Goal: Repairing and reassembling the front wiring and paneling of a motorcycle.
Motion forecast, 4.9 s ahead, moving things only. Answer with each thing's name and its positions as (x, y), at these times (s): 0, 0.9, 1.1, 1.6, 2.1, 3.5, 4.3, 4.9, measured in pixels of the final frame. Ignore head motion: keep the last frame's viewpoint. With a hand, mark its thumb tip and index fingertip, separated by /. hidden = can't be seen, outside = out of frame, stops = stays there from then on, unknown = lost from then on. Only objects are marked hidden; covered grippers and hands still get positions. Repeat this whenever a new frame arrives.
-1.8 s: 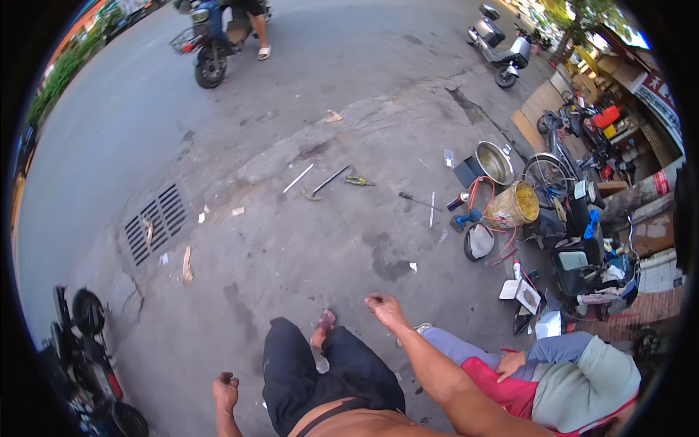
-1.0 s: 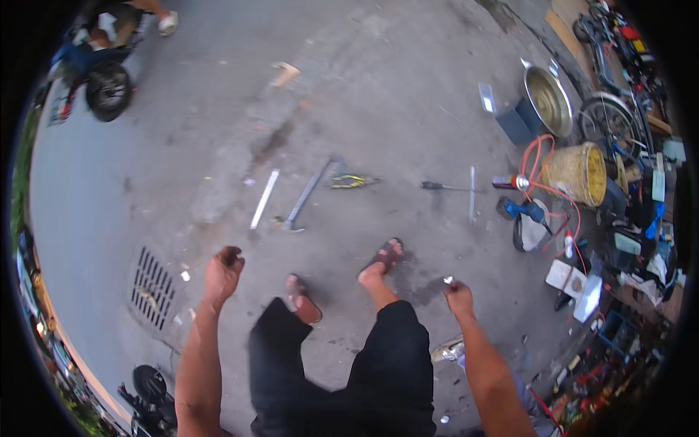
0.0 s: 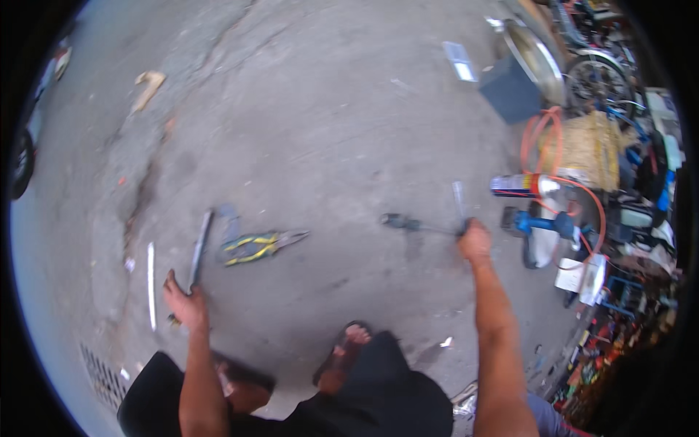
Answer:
claw hammer with metal handle: (198, 260) (198, 260) (198, 260) (198, 260) (198, 260) (246, 296) (148, 410) outside
yellow-handled pliers: (263, 245) (263, 245) (263, 245) (293, 268) (313, 295) (303, 296) hidden hidden
long screwdriver with dark handle: (426, 227) (422, 193) (407, 201) (362, 219) (308, 230) (255, 281) outside outside
flat silver tire lever: (461, 213) (424, 228) (411, 240) (360, 266) (303, 259) (283, 283) hidden hidden
flat shiny pointed tire lever: (151, 285) (151, 285) (151, 285) (151, 285) (151, 285) (246, 309) hidden hidden
left hand: (195, 289)/(177, 271) (226, 290)/(211, 267) (252, 261)/(251, 233) (303, 297)/(289, 281) (231, 286)/(211, 270) (273, 306)/(283, 310) unknown
right hand: (468, 235)/(470, 226) (414, 241)/(429, 238) (402, 254)/(415, 247) (352, 270)/(356, 261) (302, 290)/(308, 285) (304, 310)/(307, 289) unknown

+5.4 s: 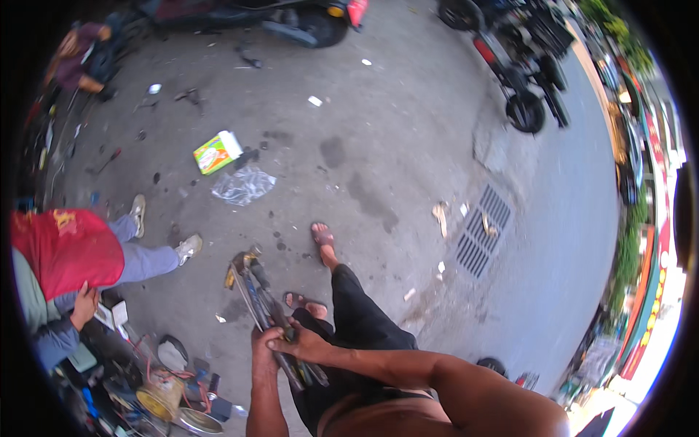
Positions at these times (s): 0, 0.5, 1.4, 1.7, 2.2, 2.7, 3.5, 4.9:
claw hammer with metal handle: (257, 311) (289, 317) (307, 375) (329, 418) (342, 405) (398, 386) (426, 407) (358, 412)
yellow-handled pliers: (288, 334) (307, 343) (336, 385) (356, 429) (397, 418) (440, 400) (443, 425) hidden
long screwdriver with dark handle: (268, 295) (297, 304) (303, 363) hidden hidden hidden hidden hidden
left hand: (279, 331)/(278, 317) (302, 335)/(298, 321) (325, 387)/(323, 377) (348, 427)/(345, 419) (374, 428)/(375, 422) (413, 402)/(404, 390) (428, 428)/(420, 421) (331, 432)/(330, 421)
right hand: (272, 343)/(283, 324) (296, 349)/(308, 328) (339, 394)/(343, 382) (377, 392)/(382, 390) (404, 312)/(404, 307) (412, 246)/(415, 241) (299, 378)/(298, 374) (265, 399)/(264, 399)

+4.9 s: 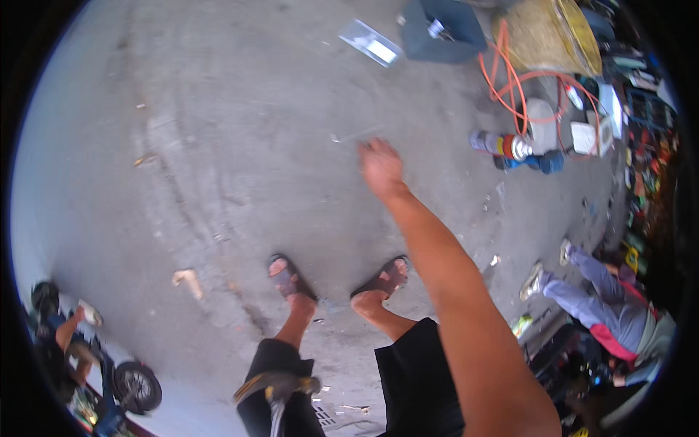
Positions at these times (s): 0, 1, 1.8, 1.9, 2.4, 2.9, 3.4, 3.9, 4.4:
claw hammer with metal handle: (277, 409) (301, 402) outside outside (542, 415) (559, 405) (520, 434) outside (534, 426)
yellow-handled pliers: hidden hidden hidden hidden outside (547, 425) outside outside outside
thin metal rod with bent tip: (355, 135) hidden outside outside outside hidden hidden hidden (505, 411)
left hand: (298, 416)/(290, 381) outside outside outside (534, 435)/(529, 421) (551, 422)/(547, 411) outside/(514, 433) outside outside/(528, 426)
right hand: (350, 159)/(347, 152) (464, 353)/(460, 352) outside outside outside (451, 430)/(451, 432) (514, 401)/(513, 401) (519, 405)/(517, 404) (502, 410)/(501, 410)

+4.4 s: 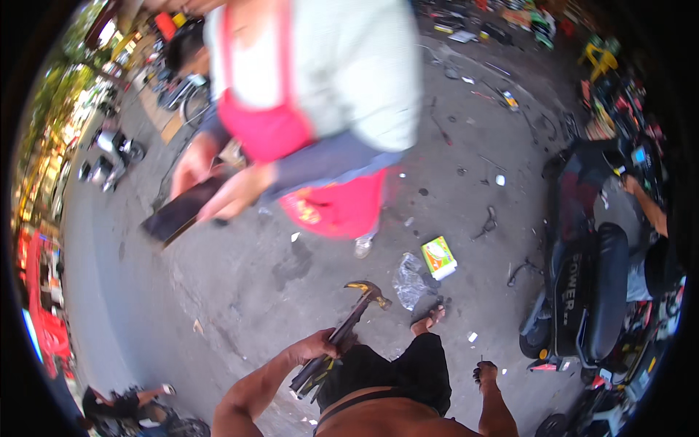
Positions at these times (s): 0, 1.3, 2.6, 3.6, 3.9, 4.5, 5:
claw hammer with metal handle: (341, 331) (408, 180) (423, 56) (455, 77) (459, 82) hidden hidden
yellow-handled pliers: (317, 374) (387, 198) (426, 50) (459, 79) (471, 83) (466, 26) hidden
thin metal rod with bent tip: (482, 361) hidden (492, 95) (475, 80) (475, 76) (452, 26) outside
left hand: (339, 357)/(353, 341) (410, 193)/(415, 194) (427, 57)/(429, 64) (460, 79)/(459, 81) (462, 85)/(456, 86) (454, 27)/(454, 29) outside/(429, 2)
right hand: (481, 362)/(479, 362) (517, 287)/(515, 289) (494, 94)/(491, 98) (475, 78)/(473, 81) (476, 74)/(474, 77) (454, 23)/(452, 26) outside

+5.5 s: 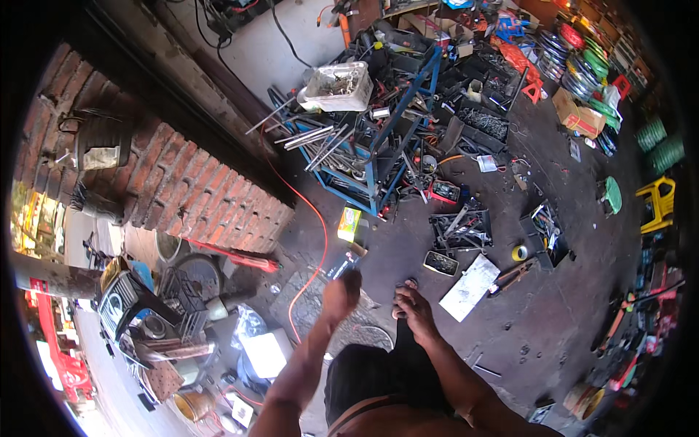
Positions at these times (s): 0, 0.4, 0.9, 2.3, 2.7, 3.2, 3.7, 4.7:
bunch of black zip ties: hidden hidden hidden hidden (89, 202) (72, 199) (44, 203) outside
left hand: (356, 282)/(356, 279) (346, 191)/(344, 192) (356, 150)/(354, 148) (399, 354)/(399, 354) (399, 357)/(398, 358) (400, 354)/(400, 354) (401, 352)/(401, 353) outside
right hand: (400, 302)/(397, 297) (469, 278)/(467, 278) (458, 237)/(458, 238) (91, 208)/(94, 199) (90, 205)/(94, 201) (60, 195)/(62, 189) unknown

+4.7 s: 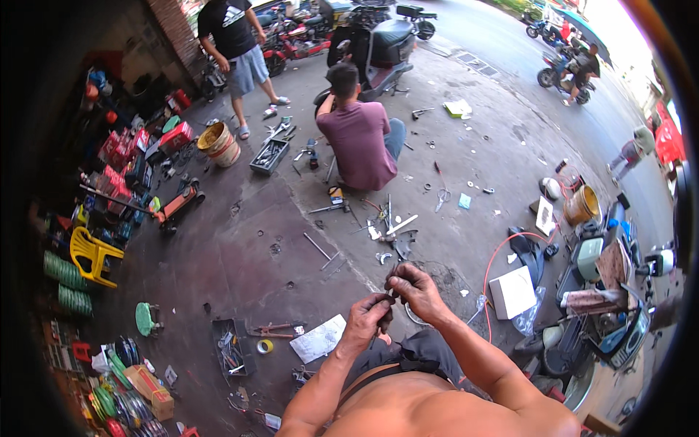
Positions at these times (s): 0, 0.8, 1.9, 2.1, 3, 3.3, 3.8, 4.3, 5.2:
bunch of black zip ties: (387, 300) (261, 197) (234, 98) (248, 87) (306, 65) (312, 67) (306, 79) (304, 100) (331, 37)
left hand: (389, 305)/(396, 303) (260, 203)/(264, 204) (240, 93)/(241, 95) (252, 82)/(253, 83) (301, 65)/(302, 67) (306, 67)/(306, 68) (302, 79)/(302, 81) (299, 99)/(299, 101) (325, 38)/(329, 38)
right hand: (393, 280)/(392, 282) (258, 188)/(261, 190) (280, 105)/(284, 109) (282, 86)/(285, 90) (352, 47)/(361, 46) (354, 46)/(359, 47) (356, 45)/(359, 44) (369, 43)/(373, 43) (335, 40)/(339, 43)

